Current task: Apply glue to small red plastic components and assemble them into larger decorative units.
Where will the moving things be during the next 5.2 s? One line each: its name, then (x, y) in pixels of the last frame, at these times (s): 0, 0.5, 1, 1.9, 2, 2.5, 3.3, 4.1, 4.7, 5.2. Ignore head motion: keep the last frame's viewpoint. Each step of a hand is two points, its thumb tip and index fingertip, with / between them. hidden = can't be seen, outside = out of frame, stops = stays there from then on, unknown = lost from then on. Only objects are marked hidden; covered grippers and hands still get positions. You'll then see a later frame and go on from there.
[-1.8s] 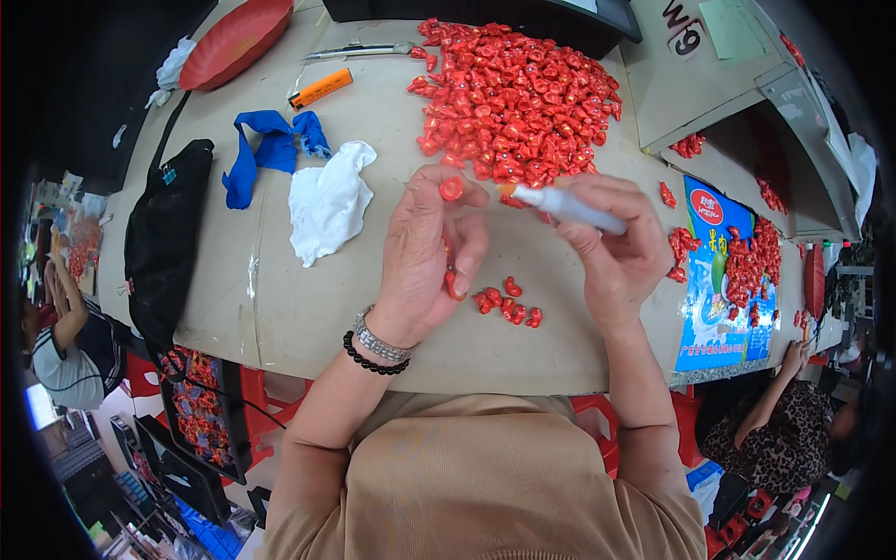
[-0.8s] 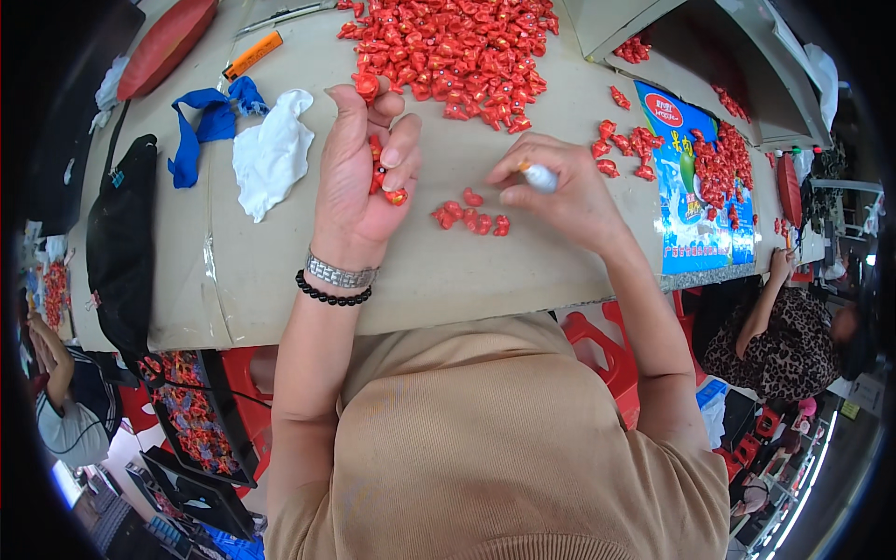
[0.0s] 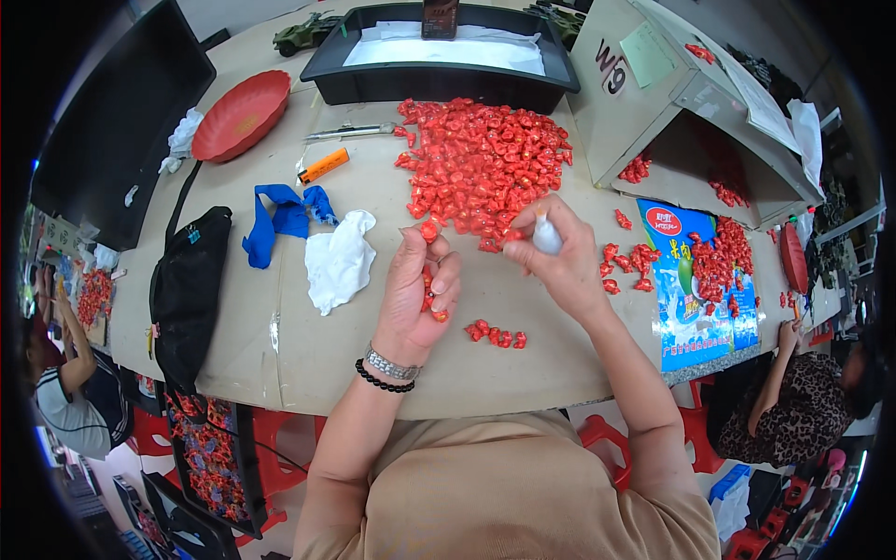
white glue bottle with orange nozzle: (546, 235) (553, 223) (557, 230) (555, 233) (554, 236) (542, 244) (532, 251) (529, 254) (522, 267) (519, 268)
small red plastic piece: (428, 231) (451, 240) (475, 244) (477, 245) (473, 247) (482, 261) (481, 264) (483, 266) (480, 274) (478, 277)
small red plastic piece: (512, 237) (516, 228) (516, 235) (508, 241) (508, 243) (494, 254) (489, 259) (488, 261) (488, 266) (485, 269)
handful of red plastic pieces: (430, 297) (444, 311) (453, 319) (456, 322) (457, 324) hidden hidden hidden hidden hidden
left hand: (400, 229)/(433, 239) (426, 238)/(448, 242) (459, 245)/(471, 241) (456, 241)/(475, 250) (452, 239)/(476, 255) (464, 245)/(473, 281) (465, 249)/(472, 282) (473, 254)/(474, 281) (473, 261)/(469, 287) (472, 263)/(466, 292)
right hand: (509, 243)/(519, 229) (517, 227)/(518, 216) (518, 236)/(520, 225) (514, 240)/(515, 230) (513, 242)/(515, 233) (501, 255)/(502, 244) (492, 256)/(497, 250) (491, 257)/(499, 258) (487, 266)/(494, 269) (483, 273)/(488, 274)

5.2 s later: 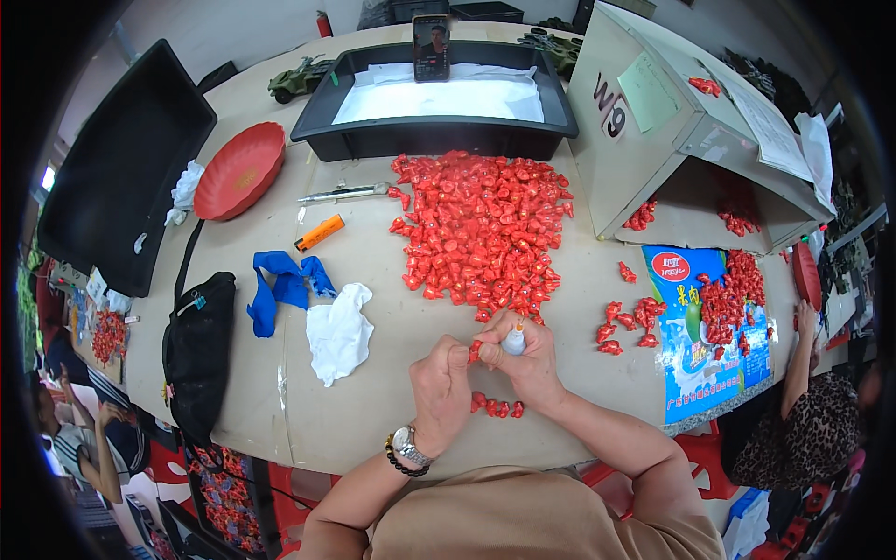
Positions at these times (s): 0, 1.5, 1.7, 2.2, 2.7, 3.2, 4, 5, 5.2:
white glue bottle with orange nozzle: (514, 340) (514, 340) (513, 339) (513, 340) (520, 339) (530, 338) (530, 355) (531, 335) (531, 336)
small red plastic piece: (472, 353) (471, 354) (471, 354) (471, 354) (473, 348) (467, 340) (478, 348) (479, 335) (480, 336)
right hand: (478, 347)/(483, 346) (477, 348)/(482, 344) (477, 347)/(482, 343) (476, 348)/(482, 344) (481, 346)/(482, 334) (486, 341)/(493, 325) (487, 350)/(494, 339) (492, 333)/(498, 326) (493, 334)/(499, 327)

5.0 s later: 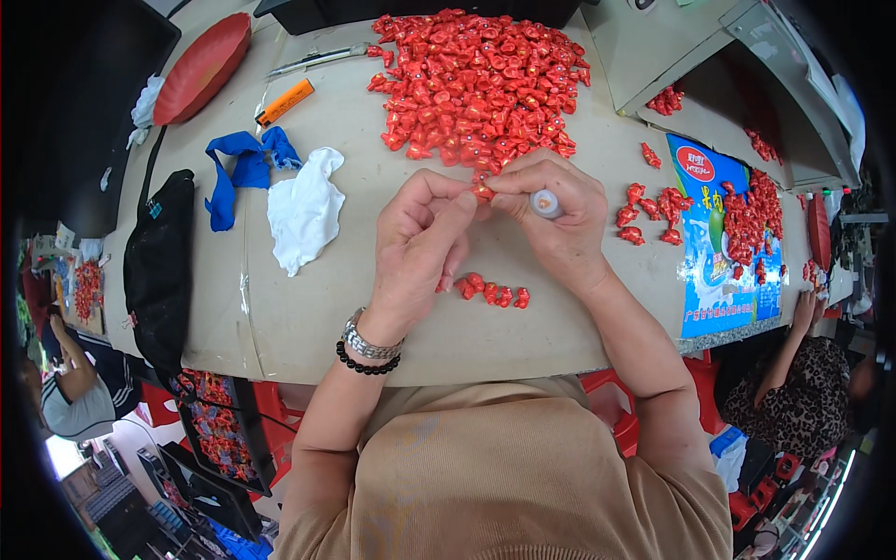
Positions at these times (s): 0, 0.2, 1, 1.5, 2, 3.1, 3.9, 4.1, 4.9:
white glue bottle with orange nozzle: (545, 203) (544, 204) (538, 208) (531, 209) (526, 211) (664, 177) (639, 172) (529, 181) (515, 204)
small red plastic piece: (479, 192) (479, 192) (479, 200) (479, 201) (477, 205) hidden hidden (617, 197) (617, 197)
small red plastic piece: (487, 193) (488, 194) (488, 201) (486, 201) (484, 205) hidden hidden (629, 191) (629, 191)
handful of red plastic pieces: hidden hidden (436, 283) (437, 281) (436, 281) (385, 234) (398, 235) (406, 244) hidden
left hand: (463, 195)/(470, 200) (463, 197)/(468, 205) (465, 199)/(464, 209) (463, 200)/(462, 211) (464, 199)/(463, 213) (338, 166)/(379, 160) (416, 201)/(402, 169) (429, 184)/(432, 166) (454, 184)/(483, 176)
right hand: (494, 199)/(503, 188) (495, 200)/(503, 189) (489, 211)/(498, 194) (487, 211)/(494, 195) (488, 210)/(493, 198) (640, 184)/(646, 183) (608, 179)/(614, 163) (495, 193)/(492, 162) (468, 216)/(465, 185)

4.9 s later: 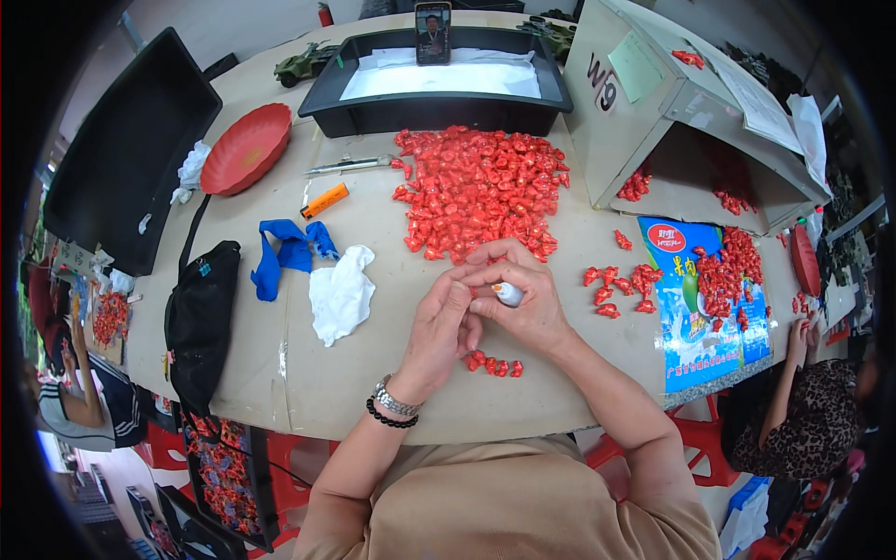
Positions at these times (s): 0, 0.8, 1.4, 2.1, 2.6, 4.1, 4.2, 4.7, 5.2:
white glue bottle with orange nozzle: (508, 293) (512, 279) (527, 256) (523, 278) stops
left hand: (462, 278)/(484, 272) (443, 278)/(458, 273) (427, 265)/(458, 274) (421, 267)/(458, 288) (425, 268)/(464, 290) (429, 272)/(458, 282) (431, 272)/(456, 279) (442, 280)/(451, 273) (441, 277)/(449, 268)
right hand: (473, 304)/(470, 280) (501, 298)/(500, 252) (527, 273)/(533, 244) (519, 296)/(527, 268) (527, 290)/(522, 270) (522, 292)/(530, 266) stops

